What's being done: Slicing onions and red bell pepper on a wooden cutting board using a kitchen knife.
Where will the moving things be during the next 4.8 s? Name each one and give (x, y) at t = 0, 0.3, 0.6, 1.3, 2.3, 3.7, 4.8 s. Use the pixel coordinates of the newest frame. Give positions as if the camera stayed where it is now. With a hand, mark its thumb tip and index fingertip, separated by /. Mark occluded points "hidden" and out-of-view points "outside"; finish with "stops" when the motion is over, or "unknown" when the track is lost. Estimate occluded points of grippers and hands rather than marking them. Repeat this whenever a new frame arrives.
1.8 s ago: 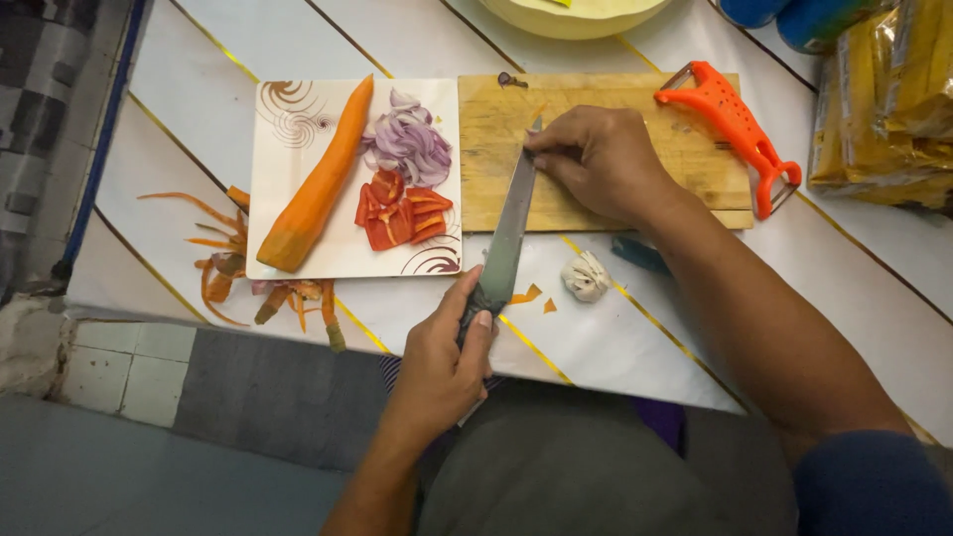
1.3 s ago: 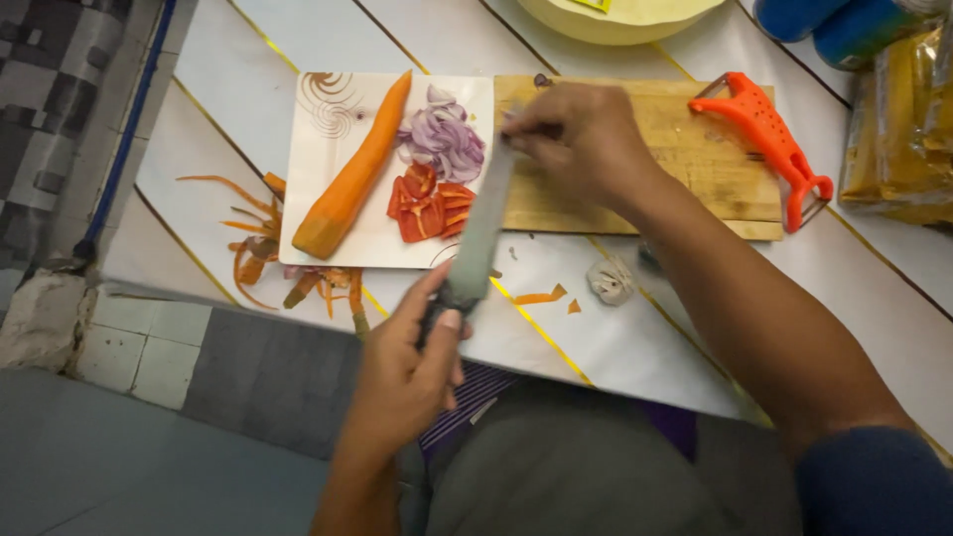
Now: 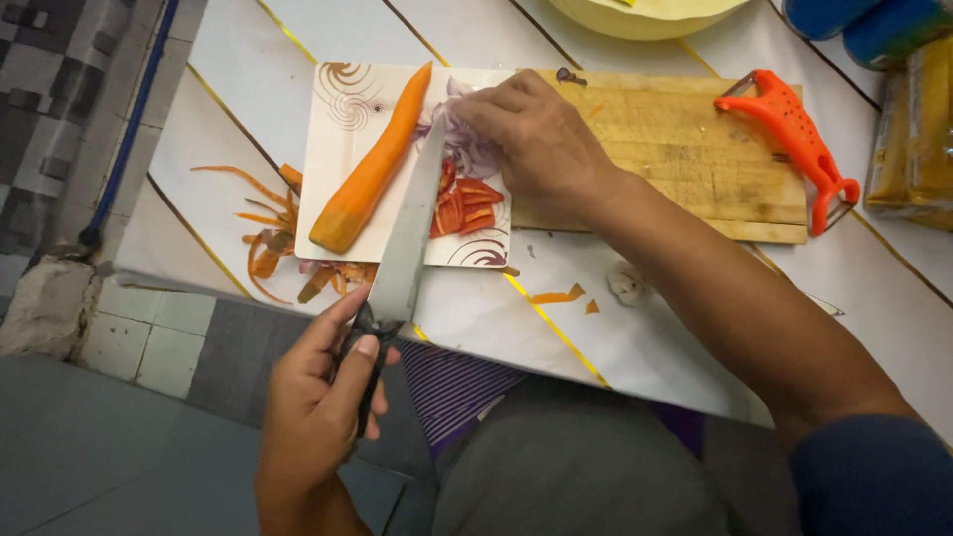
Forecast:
large kitchen knife with black handle: (401, 272) (382, 268) (410, 271) (455, 269) (357, 243) (396, 204) (362, 234)
left hand: (369, 342)/(366, 286) (353, 348)/(347, 294) (377, 354)/(372, 295) (424, 353)/(415, 297) (386, 346)/(345, 298) (420, 261)/(389, 228) (405, 306)/(370, 279)
right hand: (491, 138)/(450, 110) (526, 90)/(505, 49) (555, 202)/(562, 184) (653, 223)/(652, 217) (473, 245)/(450, 224) (465, 219)/(446, 190) (438, 221)/(433, 201)

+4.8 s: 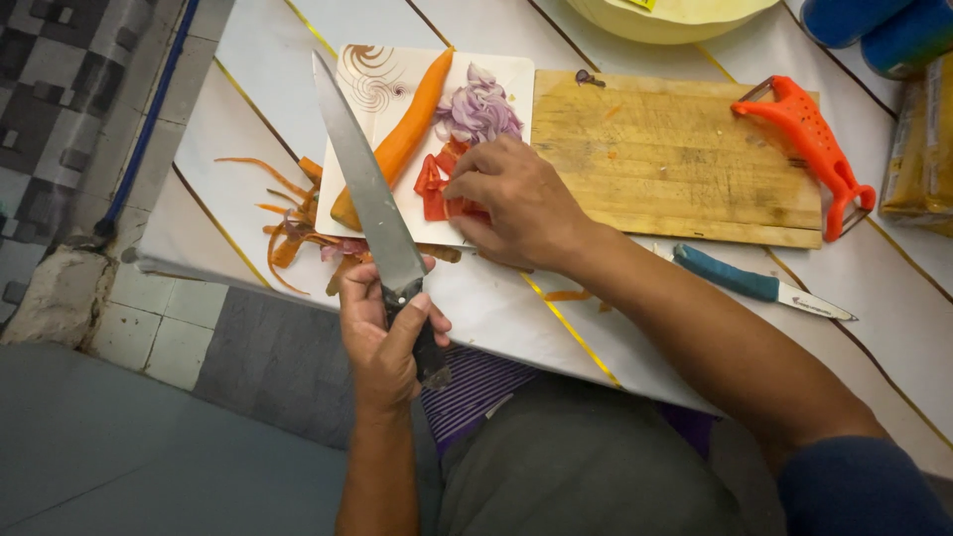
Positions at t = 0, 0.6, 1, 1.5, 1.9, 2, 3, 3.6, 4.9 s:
large kitchen knife with black handle: (383, 226) (412, 224) (537, 218) (553, 227) (574, 227) (573, 227) (593, 223) (593, 235) (597, 219)
red bell pepper piece: hidden (605, 182) (621, 184) (625, 186) (621, 184) (623, 183) (626, 180) stops
left hand: (423, 297)/(388, 270) (441, 291)/(417, 269) (528, 300)/(519, 267) (540, 284)/(532, 258) (550, 294)/(549, 239) (551, 295)/(548, 239) (561, 301)/(567, 236) (570, 316)/(573, 255) (568, 302)/(577, 235)
right hand: (455, 216)/(451, 196) (610, 202)/(614, 179) (622, 209)/(622, 178) (627, 204)/(618, 182) (617, 204)/(614, 174) (616, 202)/(614, 170) (614, 199)/(623, 170) (617, 196)/(623, 171) (626, 185)/(624, 164)

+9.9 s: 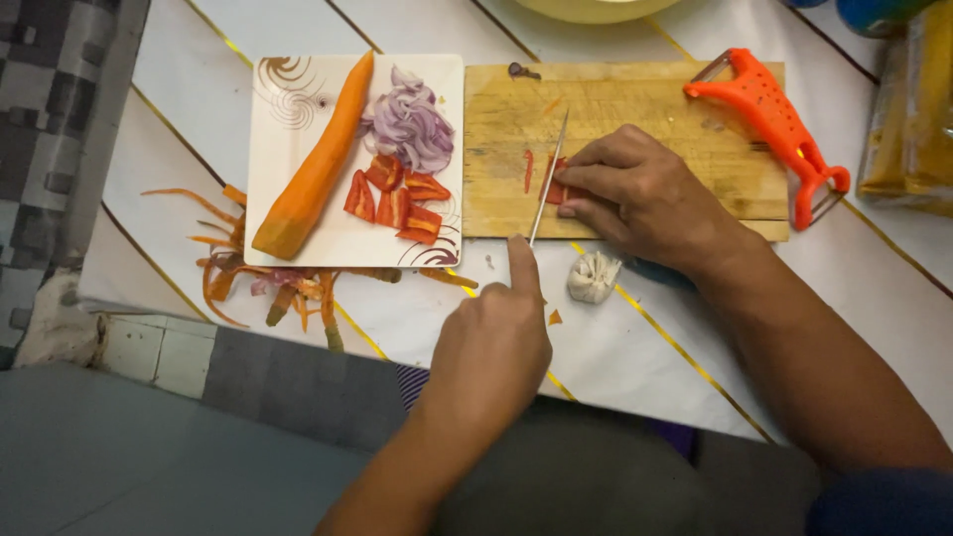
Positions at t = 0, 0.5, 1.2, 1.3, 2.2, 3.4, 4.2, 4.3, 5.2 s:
right hand: (557, 205)/(552, 178) (563, 201)/(563, 181) (562, 200)/(561, 181) (563, 202)/(559, 182) (564, 202)/(563, 184) stops

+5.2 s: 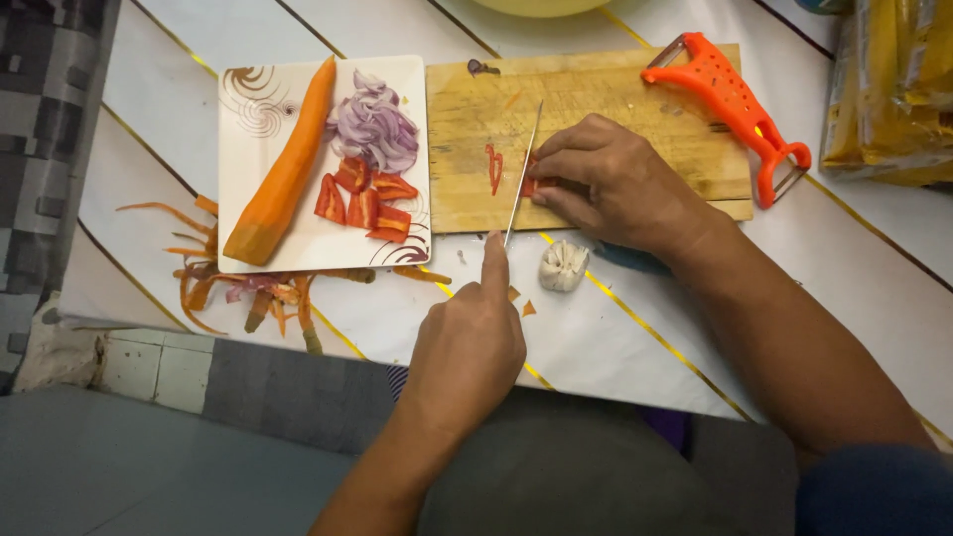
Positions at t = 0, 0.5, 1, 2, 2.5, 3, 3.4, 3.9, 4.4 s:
large kitchen knife with black handle: (511, 222) (515, 219) (507, 209) (517, 204) (522, 196) (521, 196) (495, 206) (515, 216) (513, 209)
left hand: (497, 306)/(492, 240) (499, 306)/(492, 236) (496, 284)/(491, 225) (504, 280)/(499, 218) (508, 271)/(506, 209) (507, 275)/(502, 210) (484, 279)/(483, 225) (498, 296)/(495, 234) (498, 288)/(498, 225)

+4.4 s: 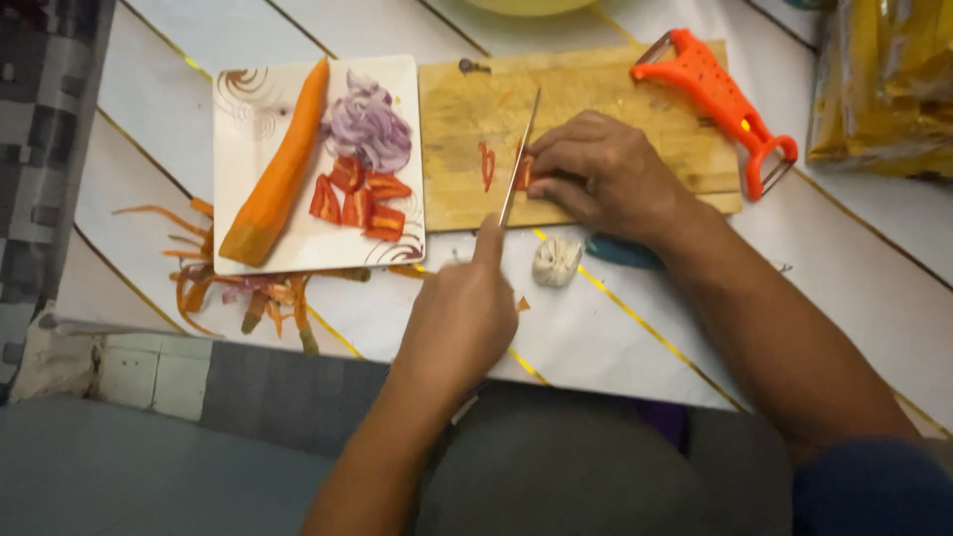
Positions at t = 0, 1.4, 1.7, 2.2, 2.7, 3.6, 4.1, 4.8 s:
red bell pepper piece: (526, 174) (528, 168) (530, 168) (530, 167) (537, 162) stops
right hand: (522, 186)/(528, 175) (529, 178)/(534, 173) (527, 179)/(532, 173) (526, 176)/(534, 171) (535, 174)/(543, 168) stops

